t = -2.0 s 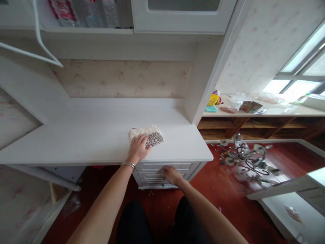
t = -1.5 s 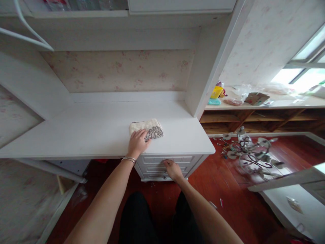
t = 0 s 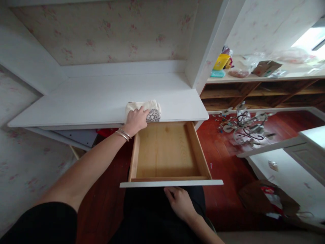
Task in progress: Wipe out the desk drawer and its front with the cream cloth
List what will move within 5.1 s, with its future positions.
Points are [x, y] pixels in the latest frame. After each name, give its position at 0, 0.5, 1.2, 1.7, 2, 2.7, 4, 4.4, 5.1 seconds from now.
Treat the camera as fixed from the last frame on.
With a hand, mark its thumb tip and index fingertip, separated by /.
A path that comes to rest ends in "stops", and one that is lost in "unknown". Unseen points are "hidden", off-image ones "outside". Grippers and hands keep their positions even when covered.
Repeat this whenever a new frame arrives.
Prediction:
cream cloth with dark pattern: [144, 110] [144, 113] [153, 140] [154, 139] [157, 137] [177, 143] [154, 159] [154, 139] [174, 138]
left hand: [143, 120]/[147, 114] [140, 122]/[149, 114] [150, 147]/[158, 139] [162, 150]/[160, 135] [167, 147]/[163, 133] [189, 148]/[185, 139] [152, 165]/[158, 155] [156, 144]/[159, 135] [179, 145]/[181, 136]
right hand: [167, 189]/[164, 193] [168, 194]/[166, 200] [165, 194]/[163, 199] [166, 194]/[165, 200] [166, 193]/[164, 199] [167, 193]/[165, 198] [166, 193]/[164, 197] [166, 192]/[165, 200] [166, 193]/[165, 202]

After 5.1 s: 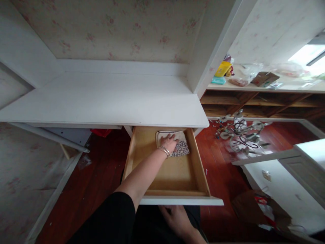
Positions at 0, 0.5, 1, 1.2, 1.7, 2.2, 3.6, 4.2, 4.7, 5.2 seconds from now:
cream cloth with dark pattern: [172, 143] [177, 160] [173, 171] [166, 170] [149, 163] [152, 143] [174, 172] [149, 170] [152, 146] [162, 143]
left hand: [177, 151]/[179, 142] [181, 172]/[182, 160] [176, 186]/[182, 171] [167, 184]/[175, 170] [147, 175]/[156, 161] [153, 152]/[158, 141] [177, 188]/[183, 172] [145, 182]/[155, 166] [151, 155]/[158, 144] [165, 153]/[171, 141]
right hand: [160, 204]/[159, 214] [160, 204]/[159, 214] [159, 204]/[158, 213] [159, 204]/[158, 213] [159, 204]/[157, 208] [159, 203]/[158, 213] [159, 204]/[156, 204] [158, 203]/[157, 211] [159, 203]/[159, 214] [159, 204]/[158, 213]

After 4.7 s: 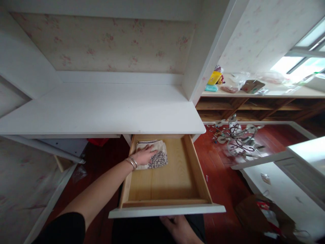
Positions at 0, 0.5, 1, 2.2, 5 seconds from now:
cream cloth with dark pattern: [152, 154] [162, 150] [175, 150] [149, 180] [149, 163]
left hand: [151, 163]/[158, 152] [165, 161]/[170, 149] [178, 162]/[182, 149] [141, 199]/[154, 177] [148, 172]/[154, 165]

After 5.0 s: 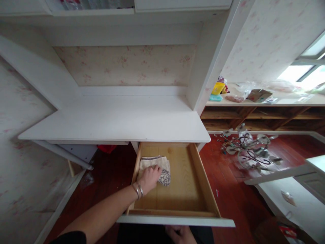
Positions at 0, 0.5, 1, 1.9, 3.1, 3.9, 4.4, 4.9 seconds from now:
cream cloth with dark pattern: [155, 170] [152, 156] [165, 154] [195, 189] [144, 167] [142, 177] [156, 201] [210, 208]
left hand: [154, 179]/[160, 172] [151, 156]/[150, 154] [166, 149]/[164, 148] [195, 200]/[207, 195] [143, 166]/[141, 170] [126, 184]/[140, 178] [150, 217]/[157, 208] [211, 226]/[207, 215]
right hand: [166, 225]/[173, 241] [167, 225]/[169, 242] [168, 226]/[170, 241] [169, 226]/[166, 236] [168, 226]/[167, 239] [169, 226]/[168, 241] [169, 226]/[165, 238] [171, 223]/[169, 223]

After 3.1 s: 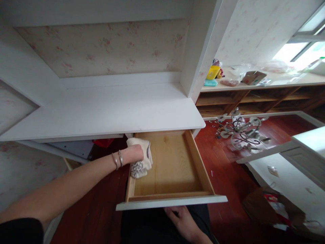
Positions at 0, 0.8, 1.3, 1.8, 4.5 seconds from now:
cream cloth with dark pattern: [140, 157] [138, 167] [153, 188] [205, 189] [94, 185]
white-fronted wooden drawer: [166, 168] [166, 168] [166, 168] [166, 168] [164, 145]
left hand: [140, 157]/[137, 161] [123, 175]/[136, 168] [148, 203]/[154, 194] [205, 204]/[202, 195] [88, 190]/[82, 187]
right hand: [167, 208]/[166, 219] [167, 208]/[167, 221] [167, 209]/[164, 218] [169, 205]/[167, 205] [160, 163]/[161, 170]

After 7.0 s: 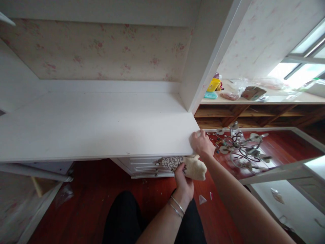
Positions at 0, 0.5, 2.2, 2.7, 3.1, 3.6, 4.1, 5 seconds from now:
cream cloth with dark pattern: [183, 166] [163, 170] [162, 170] [134, 169] [161, 167] [179, 168] [142, 170] [127, 127]
left hand: [183, 162]/[186, 159] [162, 166]/[163, 164] [160, 169]/[160, 166] [134, 168]/[131, 164] [161, 166]/[158, 160] [178, 167]/[178, 163] [140, 169]/[139, 163] [127, 139]/[135, 130]

